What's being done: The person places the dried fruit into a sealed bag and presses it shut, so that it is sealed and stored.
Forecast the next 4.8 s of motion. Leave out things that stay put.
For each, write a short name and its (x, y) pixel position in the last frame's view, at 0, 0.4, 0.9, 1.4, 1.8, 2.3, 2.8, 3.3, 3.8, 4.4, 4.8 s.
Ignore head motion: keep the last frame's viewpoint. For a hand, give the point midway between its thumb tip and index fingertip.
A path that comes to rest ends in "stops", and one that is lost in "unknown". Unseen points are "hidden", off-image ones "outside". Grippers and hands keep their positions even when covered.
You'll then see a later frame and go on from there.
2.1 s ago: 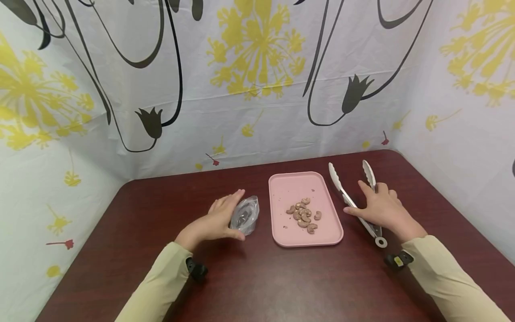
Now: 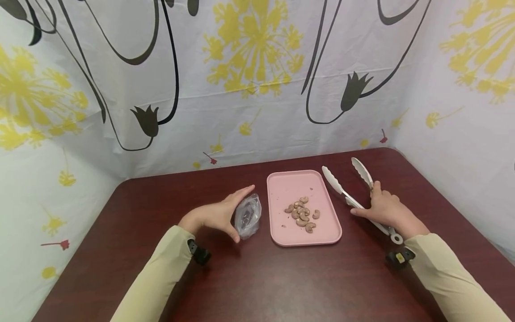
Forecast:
white and steel tongs: (362, 199) (361, 199) (361, 199) (360, 199) (361, 199) (367, 199) (369, 202) (372, 209) (371, 219) (367, 220) (367, 220)
right hand: (369, 196) (368, 201) (369, 199) (369, 198) (369, 197) (373, 200) (374, 208) (378, 211) (376, 220) (371, 222) (371, 222)

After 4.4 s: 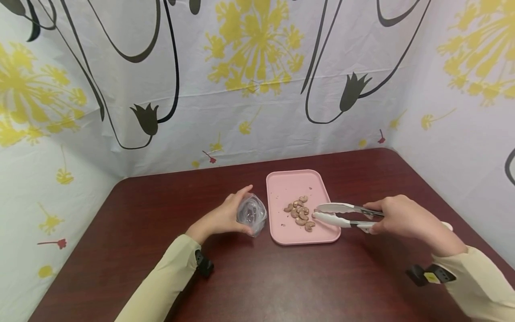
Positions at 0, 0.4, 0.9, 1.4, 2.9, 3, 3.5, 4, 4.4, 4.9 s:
white and steel tongs: (366, 218) (366, 218) (364, 217) (362, 215) (359, 214) (359, 214) (357, 211) (349, 208) (338, 206) (319, 204)
cashew nut: (315, 214) (315, 214) (314, 212) (312, 211) (311, 209) (310, 208) (307, 204) (299, 202) (287, 198) (270, 200)
right hand: (370, 221) (370, 220) (369, 219) (367, 218) (365, 217) (365, 217) (362, 214) (354, 211) (343, 208) (325, 206)

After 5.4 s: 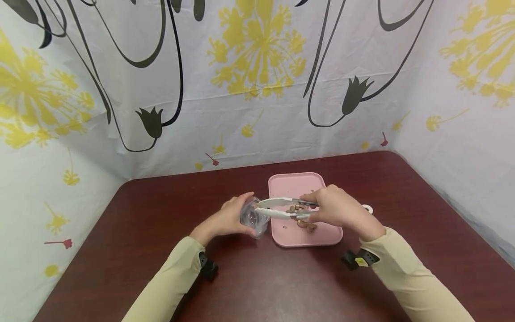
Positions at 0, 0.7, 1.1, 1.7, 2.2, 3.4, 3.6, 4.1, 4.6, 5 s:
white and steel tongs: (303, 209) (302, 210) (317, 207) (347, 209) (360, 218) (361, 230) (360, 229) (361, 227) (361, 226) (358, 223)
right hand: (307, 215) (306, 214) (323, 207) (352, 213) (364, 220) (367, 232) (366, 231) (366, 229) (367, 228) (365, 224)

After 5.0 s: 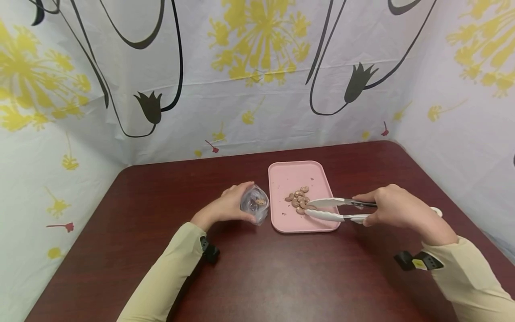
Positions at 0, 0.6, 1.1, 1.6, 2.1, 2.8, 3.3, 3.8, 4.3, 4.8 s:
white and steel tongs: (356, 210) (343, 204) (319, 197) (299, 194) (291, 195) (299, 195) (313, 196) (327, 196) (339, 195) (347, 191)
cashew nut: (310, 207) (297, 201) (276, 195) (259, 194) hidden hidden (252, 204) stops
right hand: (363, 212) (349, 206) (327, 199) (304, 200) (297, 200) (304, 200) (321, 197) (334, 198) (345, 196) (353, 194)

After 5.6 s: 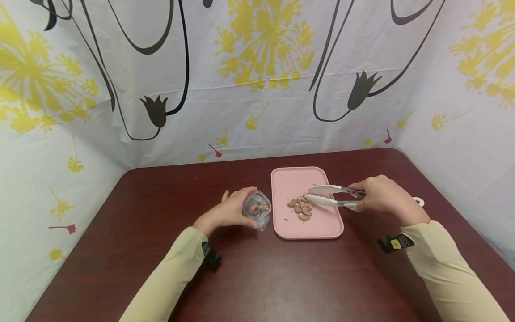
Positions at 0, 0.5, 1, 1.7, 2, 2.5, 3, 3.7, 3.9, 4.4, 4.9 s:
white and steel tongs: (350, 197) (349, 197) (349, 197) (344, 196) (338, 195) (324, 194) (305, 194) (300, 196) (302, 197) (309, 198) (322, 196)
cashew nut: (306, 196) (306, 195) (304, 193) (299, 193) (292, 192) (277, 191) (259, 194) hidden hidden hidden hidden
right hand: (356, 200) (356, 201) (355, 200) (351, 199) (344, 198) (331, 196) (310, 196) (305, 201) (307, 200) (316, 201) (329, 197)

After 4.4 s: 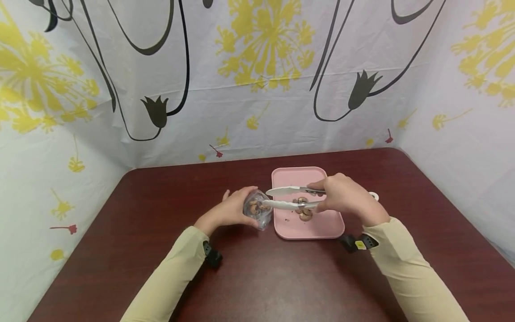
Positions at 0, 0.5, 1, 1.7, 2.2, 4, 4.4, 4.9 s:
white and steel tongs: (310, 198) (323, 196) (338, 196) (356, 200) (358, 205) (353, 202) (347, 200) (331, 197)
cashew nut: (309, 207) (309, 207) (309, 207) (309, 207) (309, 207) (303, 200) (296, 199) (282, 195)
right hand: (316, 201) (330, 197) (345, 198) (362, 202) (364, 207) (358, 204) (352, 201) (338, 199)

